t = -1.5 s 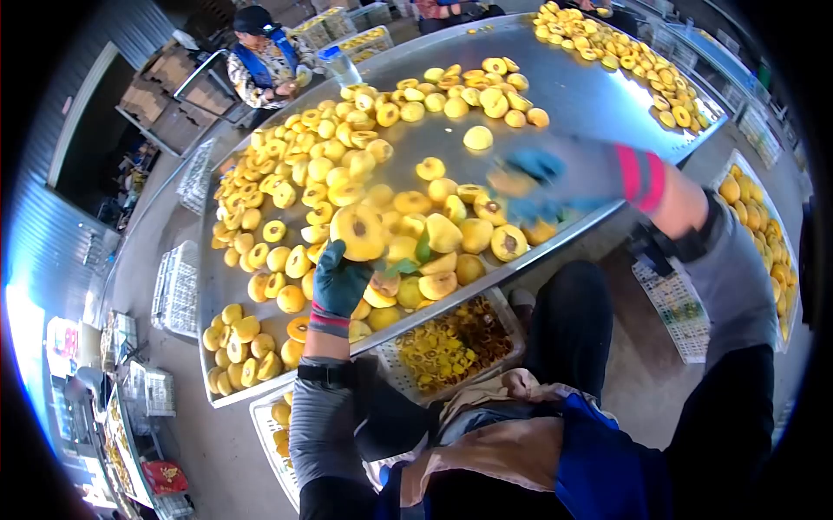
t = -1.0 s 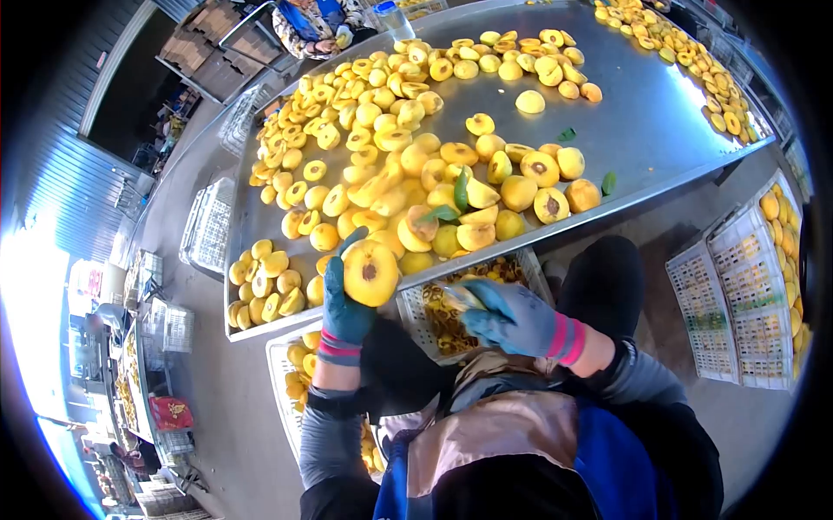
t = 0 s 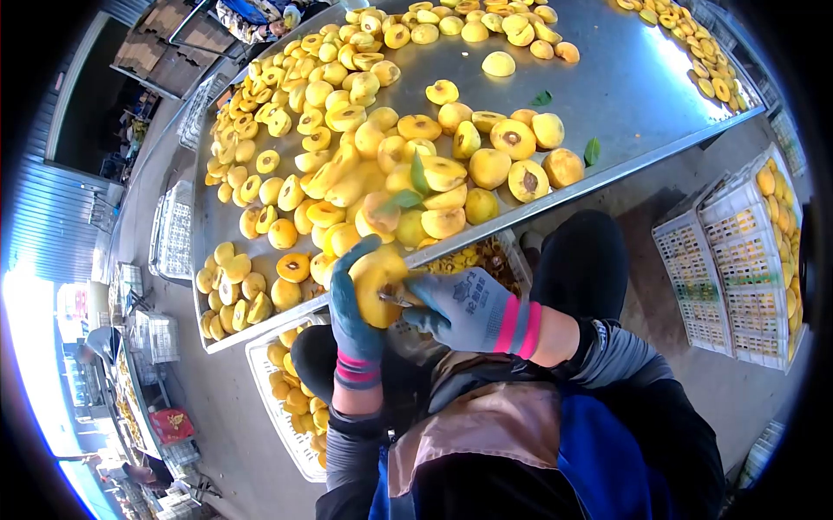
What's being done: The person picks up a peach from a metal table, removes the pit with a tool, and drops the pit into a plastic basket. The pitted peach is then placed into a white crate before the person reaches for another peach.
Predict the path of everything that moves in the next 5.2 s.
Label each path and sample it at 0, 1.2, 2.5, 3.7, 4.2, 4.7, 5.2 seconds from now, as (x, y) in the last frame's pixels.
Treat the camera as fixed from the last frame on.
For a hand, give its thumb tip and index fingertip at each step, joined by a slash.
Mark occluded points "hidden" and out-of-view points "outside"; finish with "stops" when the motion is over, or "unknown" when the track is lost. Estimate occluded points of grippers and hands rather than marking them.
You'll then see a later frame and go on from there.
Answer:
pitting tool: (404, 298) (416, 299) (453, 300) hidden (431, 317) (403, 302) (370, 269)
yellow peach half: (380, 286) (391, 286) (355, 321) (339, 434) hidden hidden hidden
orange-yellow peach half: (294, 266) (294, 266) (294, 266) (294, 266) (294, 266) (294, 270) (338, 268)
left hand: (392, 279)/(373, 245) (387, 282)/(372, 261) (358, 322)/(333, 298) (367, 445)/(356, 432) (276, 366)/(274, 360) (297, 276)/(283, 258) (338, 273)/(321, 242)
right hand: (409, 314)/(408, 287) (424, 318)/(427, 301) (451, 311)/(456, 289) (464, 305)/(461, 287) (432, 332)/(436, 313) (405, 320)/(399, 288) (375, 298)/(374, 256)

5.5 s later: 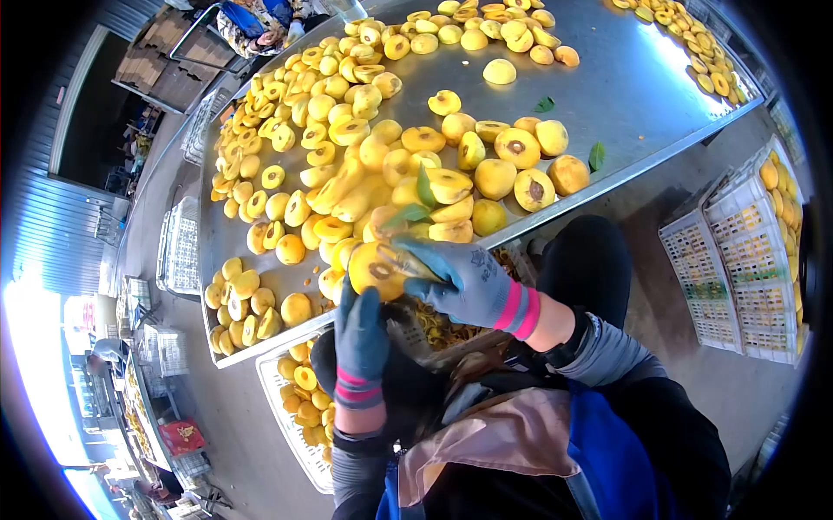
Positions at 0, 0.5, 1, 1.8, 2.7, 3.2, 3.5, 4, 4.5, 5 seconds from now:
pitting tool: (411, 265) (405, 283) (408, 283) (413, 303) (426, 306) (426, 307) (440, 303) (468, 316) (439, 317) (431, 302)
orange-yellow peach half: (377, 270) (375, 280) (388, 277) (400, 280) (408, 296) (419, 291) (392, 318) (329, 420) hidden hidden
yellow peach half: hidden hidden hidden (355, 255) (355, 255) (355, 255) (355, 255) (355, 255) (355, 255) (338, 247)
left hand: (382, 289)/(369, 257) (372, 289)/(351, 263) (371, 296)/(366, 268) (377, 273)/(386, 265) (404, 289)/(401, 275) (396, 290)/(406, 274) (346, 305)/(371, 288) (348, 435)/(340, 425) (351, 284)/(328, 260) (351, 256)/(321, 245)
right hand: (412, 285)/(400, 240) (412, 306)/(415, 277) (418, 303)/(418, 280) (423, 320)/(425, 299) (425, 318)/(423, 306) (432, 315)/(426, 311) (438, 309)/(442, 310) (473, 328)/(473, 312) (439, 331)/(438, 305) (429, 317)/(423, 289)

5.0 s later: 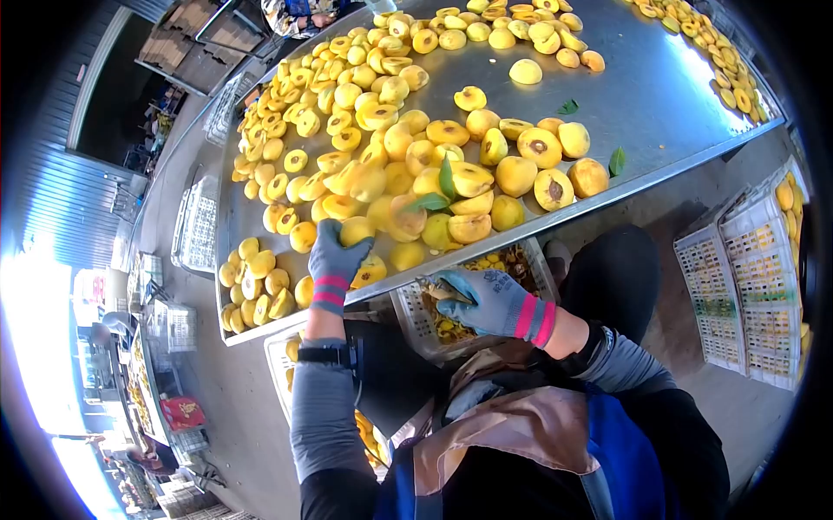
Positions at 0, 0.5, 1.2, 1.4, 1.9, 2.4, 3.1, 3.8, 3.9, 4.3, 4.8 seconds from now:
pitting tool: (445, 291) (431, 273) (439, 275) (447, 281) (438, 286) (437, 280) (443, 289) (439, 298) (439, 298) (442, 299) (462, 306)
yellow peach half: (357, 233) (402, 273) (418, 286) (426, 294) (404, 280) (417, 277) (421, 279) (427, 279) (427, 280) (433, 284) (408, 299)
left hand: (369, 242)/(340, 229) (374, 261)/(396, 241) (435, 272)/(416, 252) (433, 287)/(403, 260) (415, 272)/(404, 250) (446, 275)/(406, 253) (394, 252)/(414, 244) (407, 271)/(415, 259) (404, 271)/(413, 254) (421, 270)/(426, 262) (392, 279)/(412, 273)
right hand: (442, 305)/(438, 278) (429, 301)/(430, 261) (435, 296)/(438, 255) (438, 304)/(436, 264) (444, 304)/(445, 276) (442, 304)/(440, 278) (442, 304)/(445, 289) (438, 318)/(436, 311) (443, 316)/(442, 323) (445, 308)/(445, 292) (455, 300)/(451, 310)

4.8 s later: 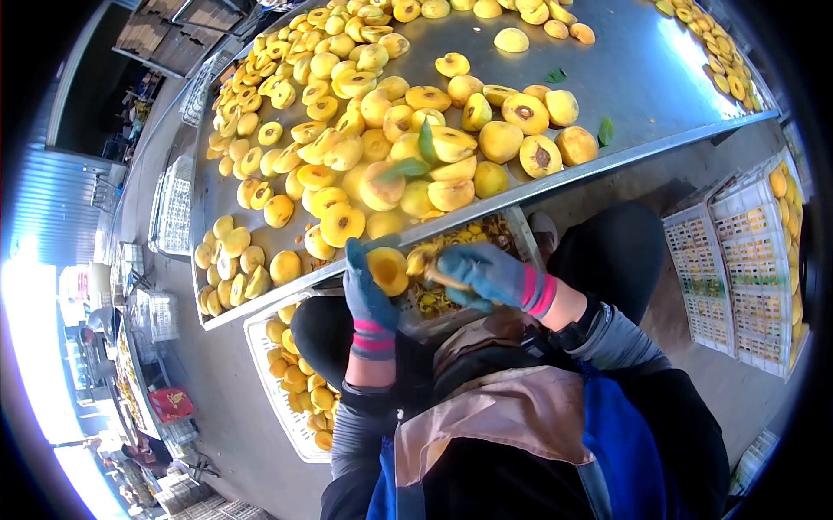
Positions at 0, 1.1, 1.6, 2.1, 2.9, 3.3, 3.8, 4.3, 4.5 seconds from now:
pitting tool: (444, 277) hidden (465, 273) (481, 243) (495, 187) (467, 201) (411, 245) (415, 246) (417, 249)
blushed peach half: (381, 186) (381, 186) (381, 186) (381, 186) (377, 189) (307, 198) (380, 242) (385, 245) (387, 248)
green leaf sprig: (416, 160) (416, 160) (416, 160) (379, 166) (498, 257) hidden hidden hidden hidden
left hand: (369, 250)/(390, 243) (334, 373)/(334, 371) (390, 200)/(385, 155) (334, 169)/(341, 159) (388, 219)/(381, 181) (279, 200)/(307, 186) (345, 233)/(372, 205) (342, 241)/(376, 213) (354, 246)/(376, 216)
right hand: (437, 270)/(433, 282) (475, 276)/(487, 263) (471, 292)/(470, 268) (481, 261)/(480, 236) (478, 215)/(488, 187) (454, 228)/(459, 201) (408, 267)/(414, 235) (415, 271)/(414, 236) (417, 273)/(416, 241)

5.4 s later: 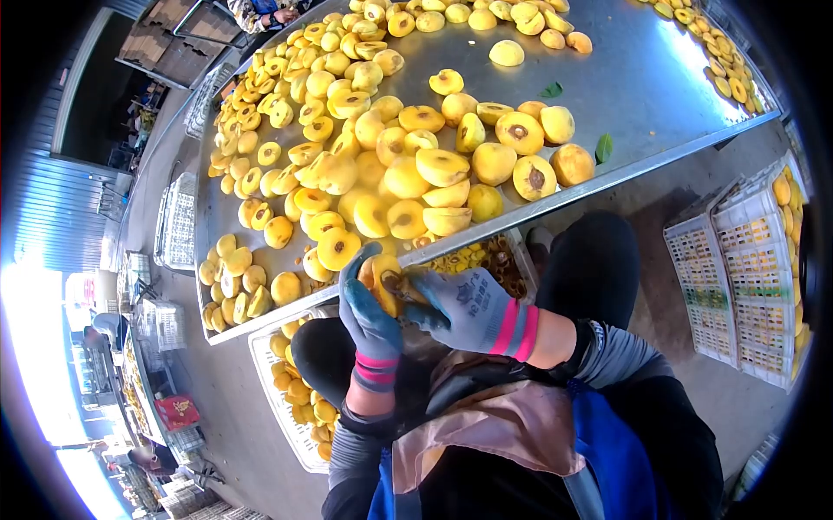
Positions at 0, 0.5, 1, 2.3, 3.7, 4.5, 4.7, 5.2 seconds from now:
pitting tool: (406, 289) (412, 305) (409, 299) (433, 303) (440, 295) (439, 254) (430, 276) (437, 268)
blushed peach half: (383, 283) (394, 300) (395, 283) (427, 290) hidden hidden hidden hidden
yellow peach half: (406, 218) (406, 218) (406, 218) (406, 218) (406, 218) (407, 263) (406, 294) (407, 290)
left hand: (353, 286)/(370, 252) (374, 268)/(399, 268) (363, 274)/(377, 257) (402, 272)/(419, 266) (347, 270)/(334, 245) (412, 271)/(402, 243) (386, 276)/(405, 265) (384, 290)/(405, 262)
right hand: (409, 312)/(408, 285) (421, 326)/(420, 299) (413, 318)/(413, 288) (439, 311)/(440, 301) (438, 310)/(449, 301) (421, 283)/(432, 252) (417, 300)/(423, 266) (420, 290)/(430, 261)

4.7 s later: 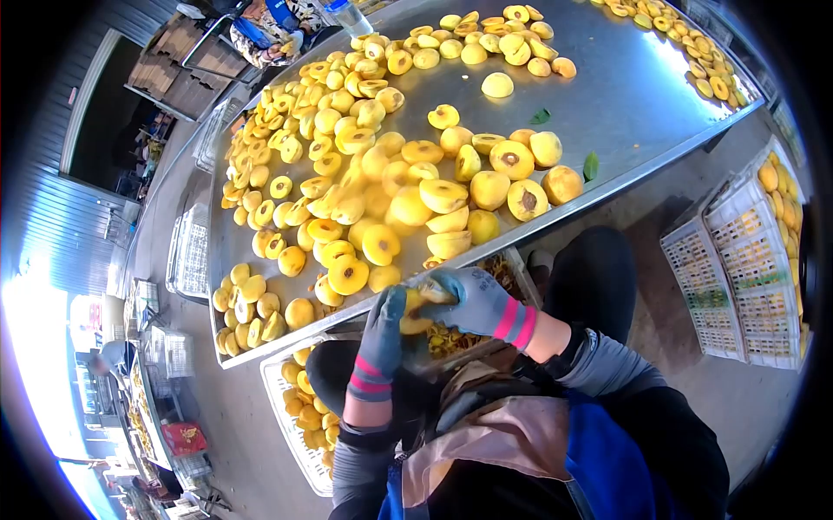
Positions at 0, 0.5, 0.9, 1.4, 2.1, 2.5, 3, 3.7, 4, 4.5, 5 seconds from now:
pitting tool: (435, 292) (441, 284) (428, 332) (422, 303) (430, 312) (430, 320) (431, 328) (458, 328) (457, 316) (455, 293) (425, 278)
yellow peach half: (414, 311) (415, 304) (401, 299) (401, 299) (412, 304) (411, 306) (420, 306) (371, 342) hidden hidden hidden
yellow peach half: (411, 205) (411, 205) (411, 205) (411, 205) (411, 205) (411, 205) (411, 205) (411, 205) (411, 205) (413, 208) (397, 272)
left hand: (395, 293)/(413, 285) (394, 304)/(412, 280) (385, 300)/(390, 272) (411, 302)/(387, 279) (382, 288)/(404, 278) (399, 298)/(401, 284) (398, 296)/(415, 289) (384, 334)/(356, 315) (297, 365)/(280, 351) (417, 224)/(403, 182) (413, 273)/(391, 240)
right hand: (424, 314)/(428, 284) (426, 304)/(434, 278) (423, 339)/(423, 305) (427, 323)/(421, 294) (432, 329)/(434, 311) (435, 334)/(432, 317) (438, 339)/(437, 327) (454, 332)/(452, 337) (478, 342)/(476, 326) (459, 307)/(461, 287) (431, 300)/(435, 271)

